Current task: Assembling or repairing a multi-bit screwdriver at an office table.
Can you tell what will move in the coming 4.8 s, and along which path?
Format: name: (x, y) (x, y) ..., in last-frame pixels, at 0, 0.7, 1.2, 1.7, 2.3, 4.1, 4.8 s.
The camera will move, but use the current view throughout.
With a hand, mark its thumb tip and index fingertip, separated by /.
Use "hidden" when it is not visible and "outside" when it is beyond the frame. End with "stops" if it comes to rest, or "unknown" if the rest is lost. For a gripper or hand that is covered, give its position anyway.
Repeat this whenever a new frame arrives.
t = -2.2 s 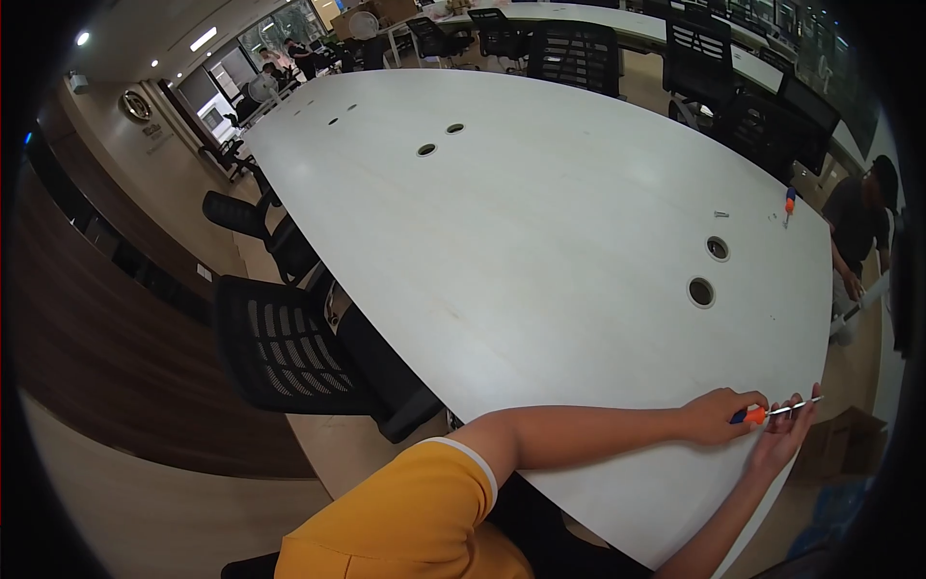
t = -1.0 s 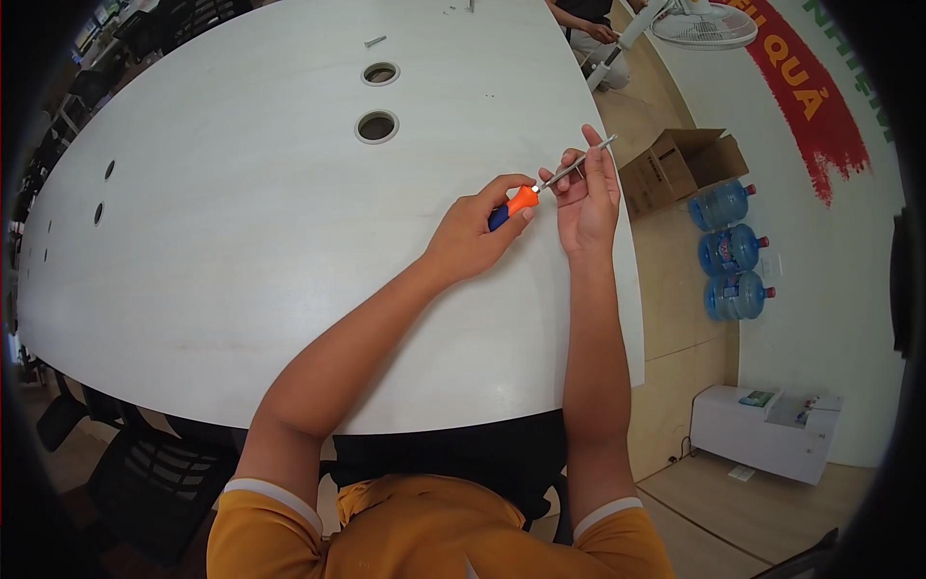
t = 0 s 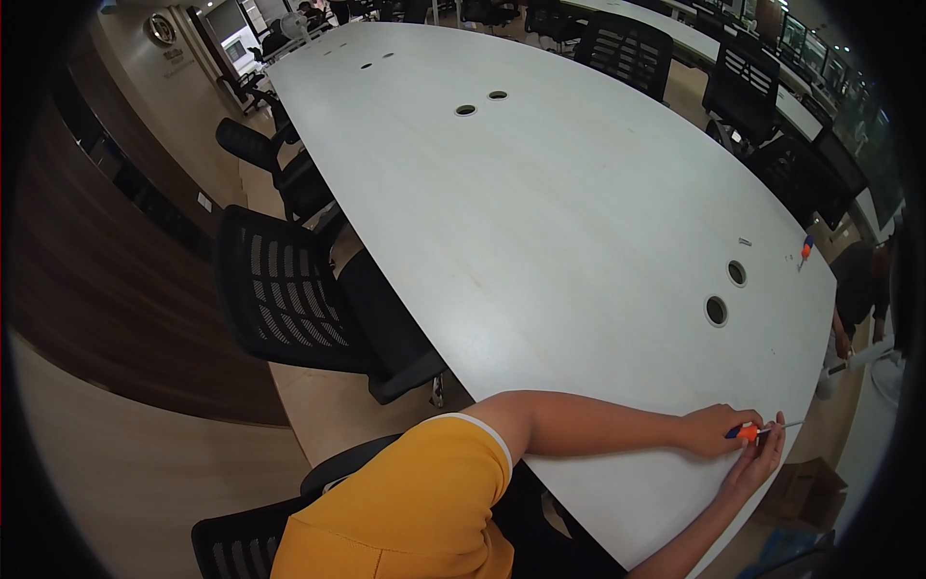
right hand: (777, 429)/(779, 414) (770, 429)/(765, 417) (773, 430)/(770, 424) (789, 443)/(787, 431) (782, 440)/(782, 432) (793, 447)/(786, 439) (794, 447)/(787, 438)

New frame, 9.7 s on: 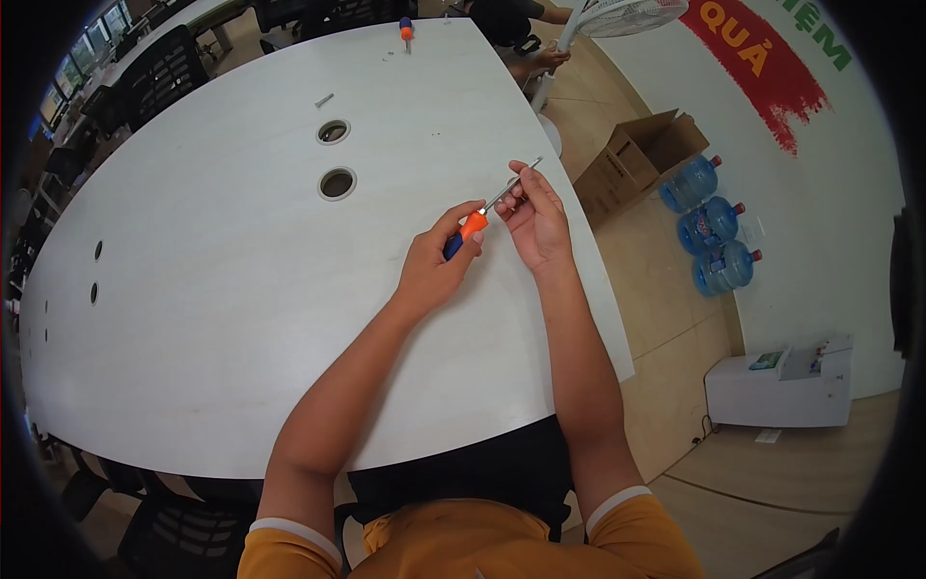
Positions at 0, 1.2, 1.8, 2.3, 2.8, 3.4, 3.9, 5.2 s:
orange and blue screwdriver handle: (466, 233) (466, 231) (467, 230) (467, 230) (466, 230) (432, 210) hidden (445, 214)
metal screwdriver shaft: hidden (528, 172) (522, 178) (506, 183) (464, 214) (466, 209) (468, 211) (496, 180)
left hand: (478, 235)/(481, 207) (476, 236)/(478, 206) (478, 235)/(477, 205) (478, 235)/(477, 206) (478, 232)/(476, 204) (442, 207)/(437, 192) unknown

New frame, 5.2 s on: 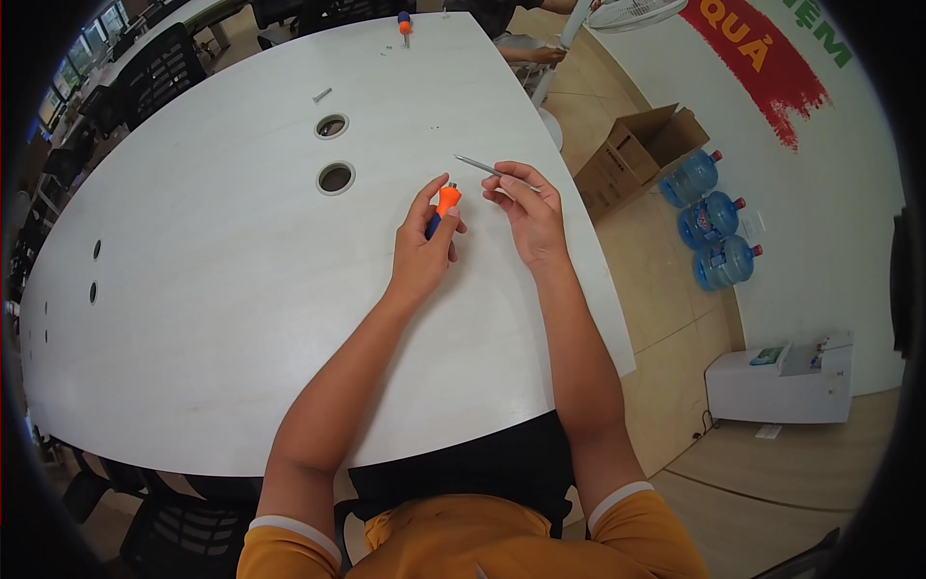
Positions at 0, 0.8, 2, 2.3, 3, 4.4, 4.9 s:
orange and blue screwdriver handle: (444, 207) (456, 215) (464, 222) (463, 222) (460, 221) hidden (461, 217)
metal screwdriver shaft: (496, 172) (511, 179) (517, 178) (517, 178) (494, 170) (492, 170) (501, 181)
left hand: (454, 208)/(445, 180) (465, 215)/(467, 190) (473, 221)/(478, 198) unknown
right hand: (507, 176)/(498, 166) (526, 161)/(504, 163) (538, 160)/(515, 157) (534, 159)/(513, 158) (482, 184)/(471, 184) (505, 180)/(493, 170) (506, 182)/(502, 175)

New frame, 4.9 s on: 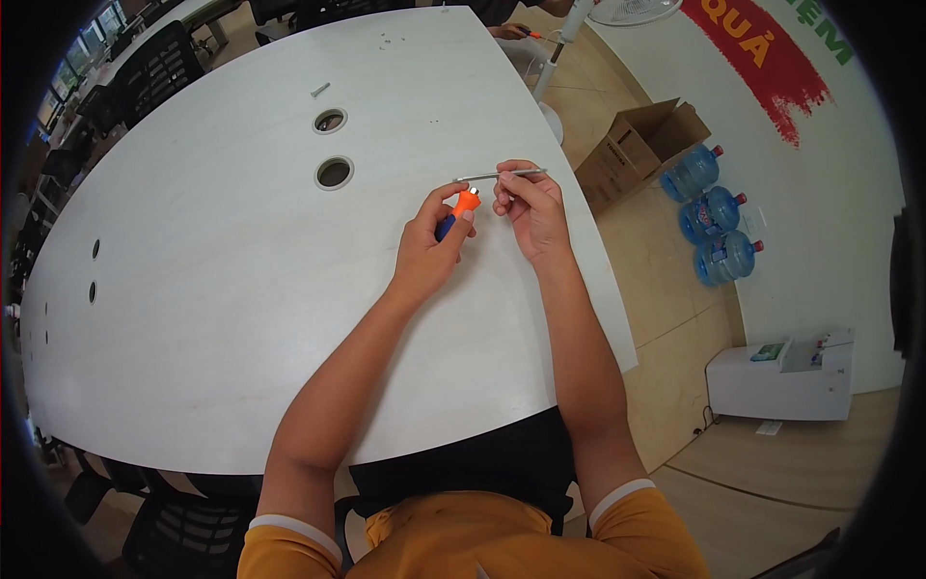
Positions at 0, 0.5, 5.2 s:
orange and blue screwdriver handle: (460, 211) (459, 213) (484, 214)
metal screwdriver shaft: (501, 175) (515, 170) (536, 162)
left hand: (470, 213)/(467, 190) (470, 212)/(468, 189) (492, 218)/(495, 198)
right hand: (506, 176)/(502, 169) (537, 154)/(520, 160) (542, 154)/(525, 155)

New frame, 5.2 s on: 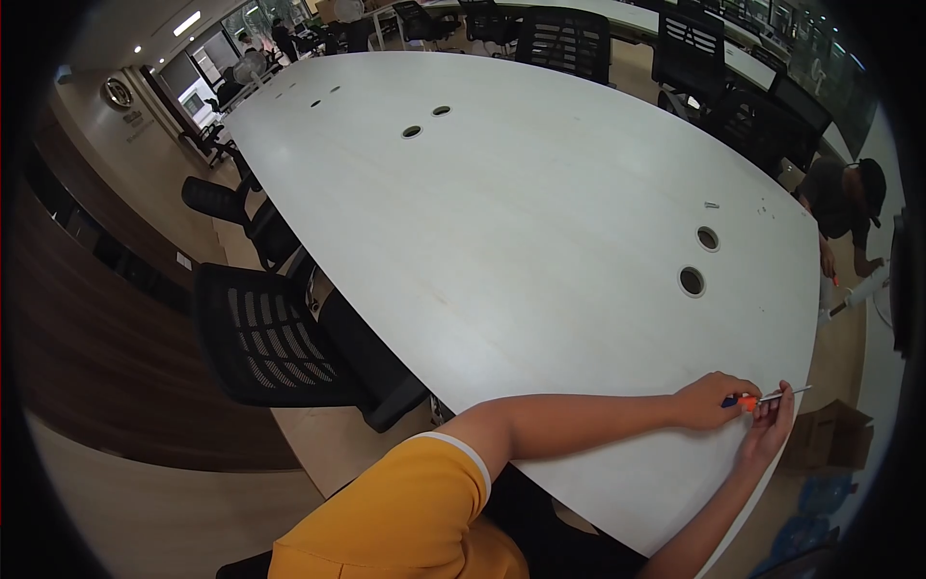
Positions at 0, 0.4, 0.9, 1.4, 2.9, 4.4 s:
right hand: (792, 392)/(783, 383) (780, 388)/(772, 381) (783, 388)/(774, 386) (786, 389)/(775, 389) (785, 387)/(774, 387) (777, 381)/(763, 382)

